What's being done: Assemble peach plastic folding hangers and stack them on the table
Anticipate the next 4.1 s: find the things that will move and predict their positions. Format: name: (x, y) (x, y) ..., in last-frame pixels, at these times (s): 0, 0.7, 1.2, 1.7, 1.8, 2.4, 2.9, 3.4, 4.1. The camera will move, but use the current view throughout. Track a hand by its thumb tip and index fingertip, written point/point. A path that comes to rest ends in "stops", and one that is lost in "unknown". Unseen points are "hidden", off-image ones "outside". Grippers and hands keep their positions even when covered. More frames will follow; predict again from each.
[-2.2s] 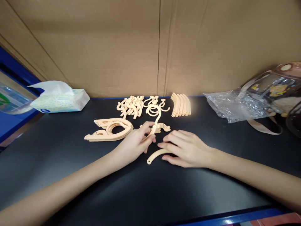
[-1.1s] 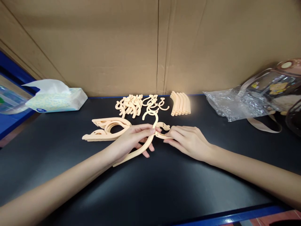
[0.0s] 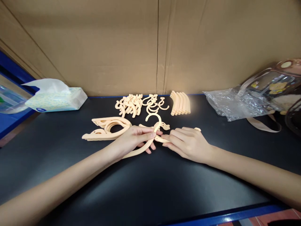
peach curved hanger arm: (167, 141) (166, 143) (166, 143) (165, 143) (165, 143) (165, 141) (173, 143) (185, 135) (169, 143)
left hand: (160, 135)/(164, 136) (159, 136)/(163, 141) (159, 137)/(164, 141) (161, 138)/(159, 150) (162, 138)/(157, 152) (161, 136)/(162, 140) (164, 136)/(166, 141) (164, 139)/(165, 142) (159, 133)/(162, 137)
right hand: (165, 144)/(168, 140) (165, 146)/(169, 143) (166, 147)/(169, 144) (166, 146)/(168, 143) (166, 146)/(166, 143) (165, 144)/(167, 141) (164, 143)/(167, 144) (165, 142)/(166, 147) (166, 145)/(170, 143)

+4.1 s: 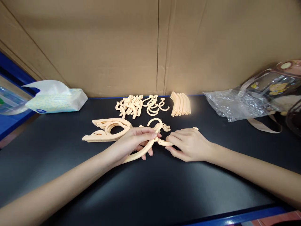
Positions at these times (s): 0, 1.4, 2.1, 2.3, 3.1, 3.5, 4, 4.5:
peach hanger arm with hook: (145, 149) (149, 151) (152, 146) (151, 146) (152, 147) (153, 148) (159, 154) (162, 152)
peach curved hanger arm: (170, 144) (167, 148) (167, 146) (166, 146) (175, 143) (167, 128) (171, 130) (172, 126)
left hand: (160, 135)/(162, 138) (163, 140)/(159, 143) (160, 139)/(159, 151) (160, 138)/(158, 151) (164, 147)/(156, 153) (163, 149)/(156, 151) (165, 156)/(167, 144) (165, 154)/(161, 147)
right hand: (167, 146)/(171, 144) (166, 151)/(173, 148) (166, 149)/(173, 149) (165, 148)/(173, 149) (165, 146)/(173, 141) (172, 134)/(168, 129) (169, 133)/(169, 135) (175, 129)/(169, 129)

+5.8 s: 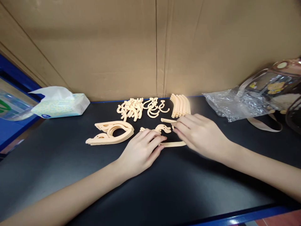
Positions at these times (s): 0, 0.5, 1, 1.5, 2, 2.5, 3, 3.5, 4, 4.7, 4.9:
peach curved hanger arm: (174, 122) (179, 119) (182, 120) stops
peach hanger clip piece: (158, 130) (158, 130) (160, 134) (157, 139) (160, 146) stops
left hand: (162, 146)/(166, 141) (151, 140)/(165, 130) (154, 141)/(164, 137) (151, 143)/(158, 139) (162, 148)/(162, 149) (163, 148)/(159, 152) stops
right hand: (177, 131)/(176, 129) (176, 147)/(178, 147) (179, 145)/(179, 148) (176, 146)/(175, 142) (174, 146)/(173, 142) stops

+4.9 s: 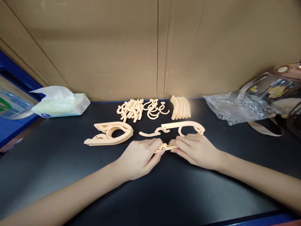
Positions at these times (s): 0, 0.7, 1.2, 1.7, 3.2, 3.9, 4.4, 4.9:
peach curved hanger arm: (183, 124) (185, 124) (184, 124) (184, 123) (183, 126) (182, 125) (181, 126) (180, 129)
left hand: (162, 151)/(158, 155) (163, 150)/(157, 155) (163, 150)/(158, 154) (164, 152)/(155, 155) (163, 154)/(150, 154) (161, 154)/(150, 155) (161, 154)/(149, 155) (161, 154)/(154, 154)

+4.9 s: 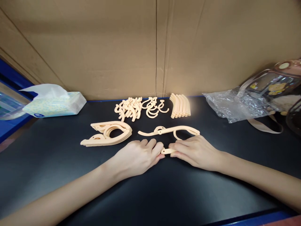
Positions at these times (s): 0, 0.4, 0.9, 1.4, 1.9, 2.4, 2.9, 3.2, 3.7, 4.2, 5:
peach hanger arm with hook: (171, 151) (170, 153) (170, 153) (169, 153) (169, 153) (171, 156) (177, 154) (177, 157) (174, 153) stops
peach curved hanger arm: (180, 128) (179, 128) (179, 128) (179, 128) (179, 128) (178, 128) (174, 126) (174, 121) (176, 119) stops
peach hanger clip piece: (160, 152) (158, 155) (157, 156) (156, 157) (145, 154) (134, 152) (121, 149) (130, 144) (140, 133) (146, 130) (147, 133)
left hand: (161, 153)/(154, 153) (161, 154)/(152, 156) (161, 155)/(152, 157) (161, 155)/(152, 157) (161, 155)/(152, 158) (160, 160)/(155, 161) (159, 163)/(154, 163) (156, 166)/(154, 167) (164, 151)/(164, 149) (161, 148)/(157, 137) (166, 160)/(161, 145)
right hand: (173, 154)/(173, 150) (172, 156)/(174, 153) (172, 156)/(174, 153) (171, 156)/(172, 152) (171, 156)/(173, 153) (174, 158)/(171, 151) (180, 132)/(174, 134) (179, 130)/(172, 127) (180, 129)/(175, 125) stops

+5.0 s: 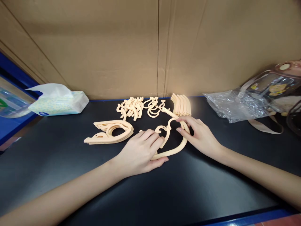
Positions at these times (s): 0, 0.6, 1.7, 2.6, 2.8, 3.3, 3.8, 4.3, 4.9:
peach hanger arm with hook: (174, 151) (173, 149) (168, 146) (164, 134) (165, 134) (156, 128) (153, 125) stops
peach curved hanger arm: (177, 117) (176, 118) (169, 129) (180, 130) (180, 131) (173, 142) (142, 176) stops
peach hanger clip piece: (148, 132) (149, 134) (158, 135) (170, 124) (172, 125) (165, 122) (163, 122) (161, 126) (161, 127)
peach hanger clip piece: (157, 129) (157, 129) (157, 129) (157, 129) (157, 129) (157, 129) (166, 129) (181, 142) (188, 140)
left hand: (167, 158)/(163, 143) (163, 153)/(165, 148) (161, 143)/(159, 135) (164, 151)/(168, 141) (164, 154)/(171, 142) (161, 142)/(163, 130) (157, 137)/(160, 127) (158, 137)/(159, 131) (158, 138)/(161, 130)
right hand: (180, 128)/(177, 124) (178, 129)/(176, 124) (174, 140)/(170, 132) (175, 172)/(164, 132) (175, 174)/(164, 132) (179, 153)/(171, 136) (176, 140)/(168, 134) (183, 130)/(175, 130) (178, 133)/(178, 130)

